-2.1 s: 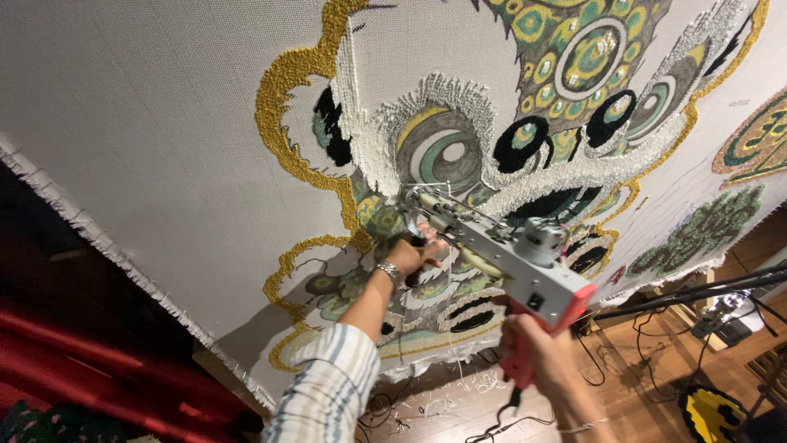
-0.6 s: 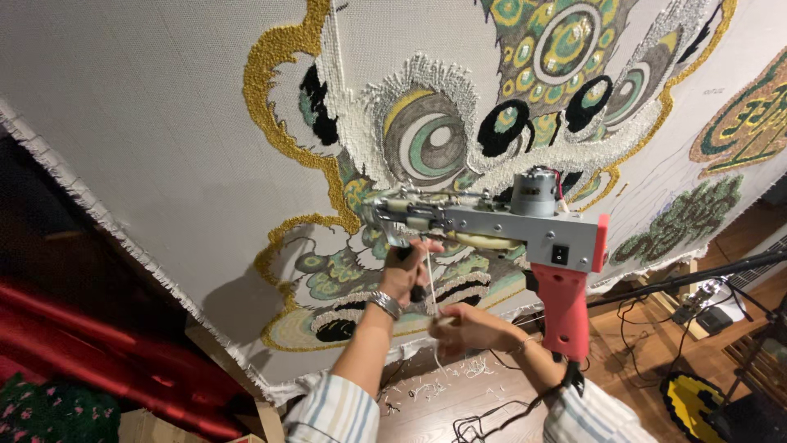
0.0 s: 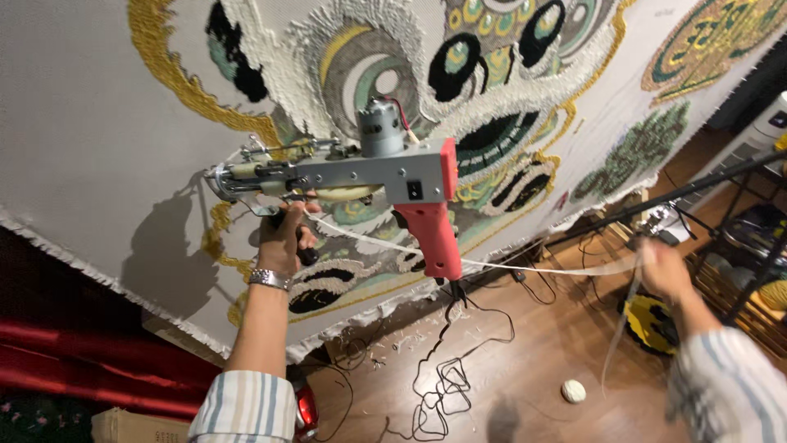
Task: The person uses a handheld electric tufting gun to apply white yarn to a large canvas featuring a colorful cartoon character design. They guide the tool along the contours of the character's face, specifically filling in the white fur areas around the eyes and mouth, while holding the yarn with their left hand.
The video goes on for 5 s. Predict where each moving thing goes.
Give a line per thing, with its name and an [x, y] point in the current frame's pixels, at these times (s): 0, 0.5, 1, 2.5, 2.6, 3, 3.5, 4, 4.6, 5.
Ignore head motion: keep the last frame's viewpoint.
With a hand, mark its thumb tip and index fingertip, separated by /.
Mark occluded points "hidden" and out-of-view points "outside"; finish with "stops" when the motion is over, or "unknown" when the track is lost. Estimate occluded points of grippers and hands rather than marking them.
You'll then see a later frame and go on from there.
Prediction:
grey and red electric tufting gun: [369, 172] [402, 223] [392, 253] [492, 231] [487, 223] [475, 208] [469, 202] [465, 201] [444, 187] [428, 188]
white yarn strand: [492, 266] [551, 218] [471, 282] [402, 291] [394, 288] [373, 278] [374, 271] [370, 272] [360, 262] [349, 258]
left hand: [298, 202]/[303, 209] [321, 235]/[319, 239] [315, 262]/[315, 269] [403, 237]/[400, 230] [399, 227]/[397, 219] [393, 209]/[387, 211] [387, 205]/[385, 209] [381, 205]/[379, 212] [366, 192]/[366, 197] [355, 188]/[345, 198]
right hand: [635, 234]/[630, 243] [590, 32]/[555, 35] [497, 178]/[497, 181] [502, 267]/[497, 272] [492, 260]/[489, 265] [478, 241]/[472, 250] [472, 234]/[466, 246] [469, 231]/[458, 247] [445, 215]/[441, 229] [420, 222]/[412, 232]

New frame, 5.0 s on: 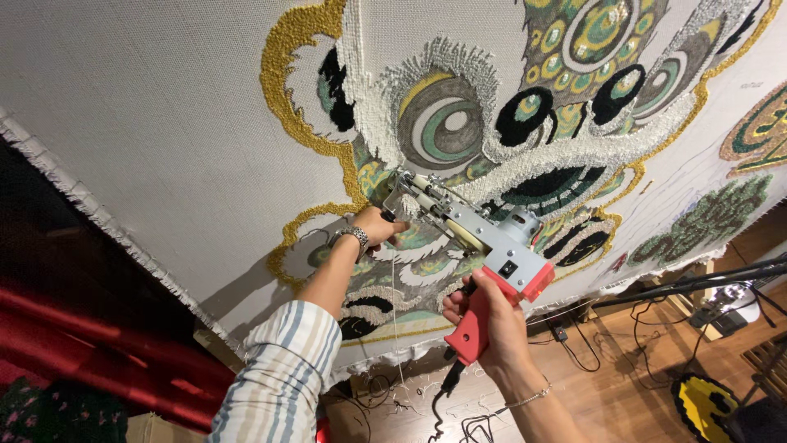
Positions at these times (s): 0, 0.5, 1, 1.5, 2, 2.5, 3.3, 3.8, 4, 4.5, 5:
grey and red electric tufting gun: [486, 236] [485, 240] [485, 236] [481, 247] [485, 248] [485, 245] [519, 249] [562, 255] [556, 261] [536, 264] [530, 260]
white yarn strand: [395, 295] [399, 288] [434, 282] [437, 282] [439, 281] [423, 284] [437, 289] [448, 301] [447, 303] [431, 313] [426, 310]
left hand: [408, 227]/[396, 234] [403, 225]/[390, 237] [403, 220]/[399, 232] [407, 219]/[394, 232] [410, 213]/[398, 230] [411, 210]/[399, 227] [443, 222]/[435, 209] [470, 236]/[473, 241] [464, 241]/[465, 245] [443, 255]/[446, 263] [435, 260]/[434, 268]
right hand: [479, 274]/[469, 283] [471, 279]/[464, 286] [471, 277]/[467, 282] [462, 284]/[467, 292] [464, 282]/[466, 290] [467, 283]/[472, 285] [510, 290]/[517, 286] [564, 306]/[548, 295] [557, 312]/[544, 303] [538, 314]/[526, 306] [532, 307]/[522, 301]

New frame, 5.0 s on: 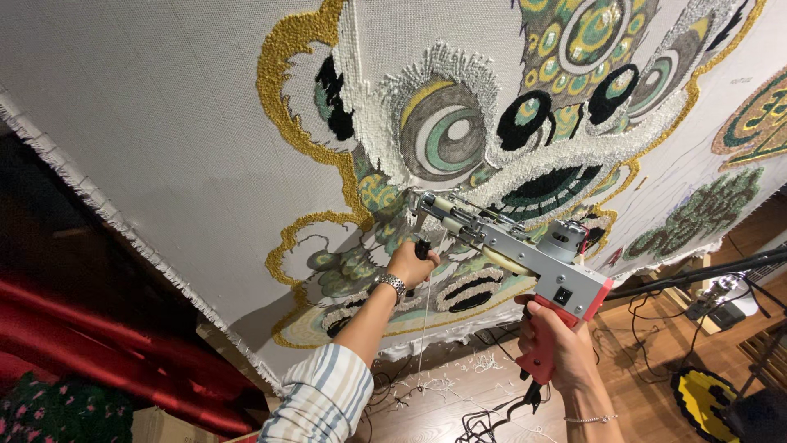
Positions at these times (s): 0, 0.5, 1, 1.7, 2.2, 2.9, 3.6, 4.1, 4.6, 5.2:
grey and red electric tufting gun: [529, 258] [511, 244] [486, 246] [492, 247] [495, 247] [564, 262] [563, 271] [542, 269] [535, 261] [517, 249]
white yarn strand: [427, 310] [423, 300] [420, 287] [435, 287] [463, 286] [450, 300] [462, 306] [444, 315] [441, 314] [432, 303]
left hand: [435, 260]/[433, 268] [434, 241]/[430, 248] [418, 219]/[405, 236] [420, 215]/[404, 229] [425, 212]/[407, 231] [469, 237]/[470, 241] [468, 245]/[471, 250] [452, 260]/[453, 272] [444, 256]/[446, 263] [436, 249]/[433, 253]
right hand: [532, 306]/[522, 300] [515, 291]/[514, 285] [473, 284]/[477, 293] [479, 286]/[480, 291] [480, 286]/[481, 288] [562, 311]/[544, 301] [561, 322]/[546, 313] [547, 320]/[538, 312] [538, 308]/[527, 304] [517, 293]/[509, 291]

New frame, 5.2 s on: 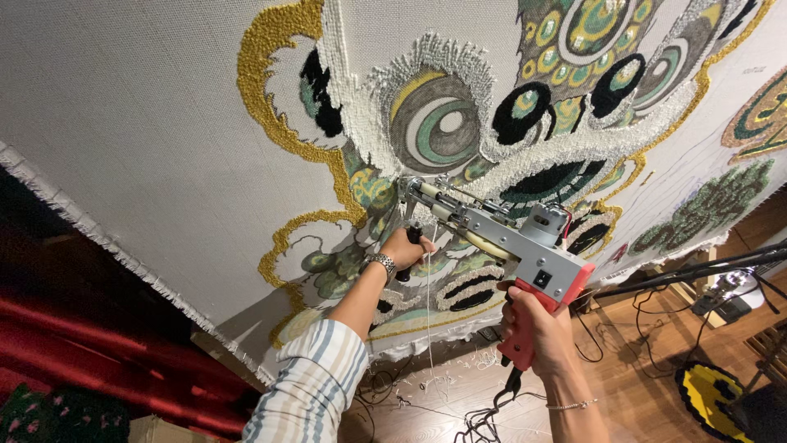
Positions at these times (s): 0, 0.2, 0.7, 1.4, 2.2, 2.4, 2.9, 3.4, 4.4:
grey and red electric tufting gun: [513, 246] [502, 244] [487, 248] [478, 255] [485, 252] [483, 250] [486, 245] [498, 251] [548, 266]
white yarn strand: [429, 302] [426, 300] [436, 290] [415, 293] [413, 288] [401, 284] [453, 284] [469, 284] [459, 310]
left hand: [432, 247]/[429, 252] [425, 242]/[422, 248] [413, 222]/[405, 239] [420, 217]/[409, 240] [416, 213]/[406, 234] [417, 211]/[408, 235] [421, 208]/[410, 232] [431, 217]/[420, 229] [462, 244]/[466, 250]
right hand: [513, 292]/[505, 289] [499, 288]/[496, 285] [475, 289]/[476, 293] [472, 301]/[475, 294] [476, 294]/[475, 298] [476, 293]/[475, 292] [477, 291]/[472, 291] [493, 300]/[486, 287] [555, 322]/[532, 303]

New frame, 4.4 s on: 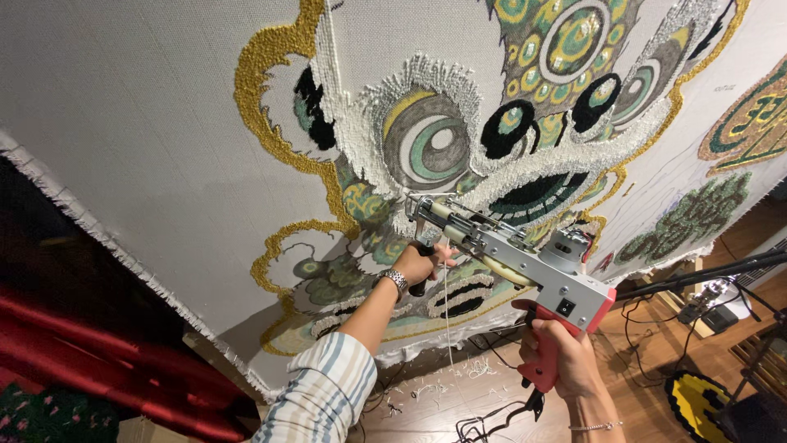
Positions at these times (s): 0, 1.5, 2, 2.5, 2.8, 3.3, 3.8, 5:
grey and red electric tufting gun: [531, 269] [477, 256] [477, 254] [476, 254] [474, 250] [472, 249] [474, 249] [561, 256]
white yarn strand: [446, 314] [417, 300] [438, 288] [447, 289] [407, 293] [415, 293] [423, 291] [471, 307]
left hand: [449, 249]/[454, 255] [416, 232]/[412, 240] [410, 224]/[405, 238] [412, 221]/[404, 240] [411, 219]/[402, 237] [413, 215]/[404, 233] [414, 213]/[405, 232] [472, 250]/[469, 253]
right hand: [537, 323]/[516, 305] [466, 301]/[458, 294] [466, 299]/[462, 299] [466, 299]/[461, 295] [467, 293]/[461, 293] [469, 292]/[463, 291] [470, 295]/[467, 295] [576, 312]/[551, 292]

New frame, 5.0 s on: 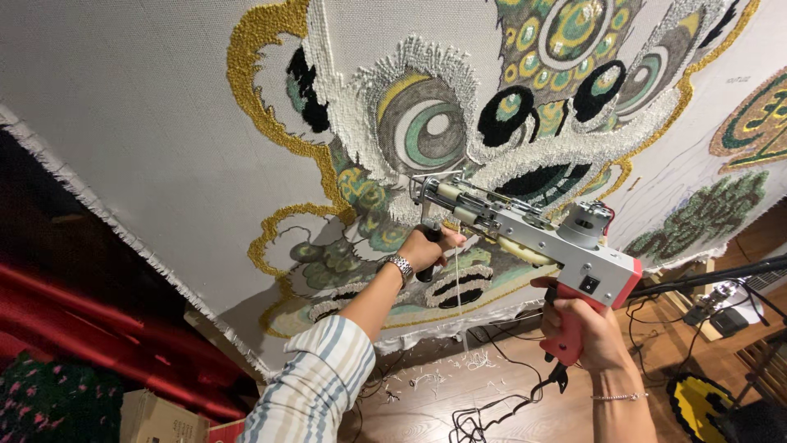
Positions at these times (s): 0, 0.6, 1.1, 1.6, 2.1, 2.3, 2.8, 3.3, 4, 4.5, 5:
grey and red electric tufting gun: [551, 247] [531, 258] [526, 252] [514, 244] [507, 241] [512, 243] [529, 254] [520, 248] [518, 250] [510, 262] [504, 257]
white yarn strand: [459, 295] [448, 299] [439, 296] [426, 291] [427, 288] [425, 290] [429, 297] [427, 294] [424, 293] [419, 307] [414, 304]
left hand: [462, 238]/[461, 242] [451, 246]/[445, 238] [438, 244]/[441, 251] [429, 241]/[434, 251] [431, 229]/[432, 233] [429, 238]/[434, 242] [431, 252]/[437, 255] [429, 245]/[429, 252] [426, 248]/[427, 251] [423, 257]/[424, 260] [422, 250]/[416, 254]
right hand: [559, 304]/[537, 283] [541, 311]/[520, 291] [529, 304]/[509, 288] [517, 294]/[499, 280] [509, 291]/[492, 277] [515, 292]/[497, 279] [536, 303]/[533, 303] [523, 300]/[503, 289] [520, 301]/[500, 288] [512, 315]/[494, 303] [506, 309]/[486, 298]

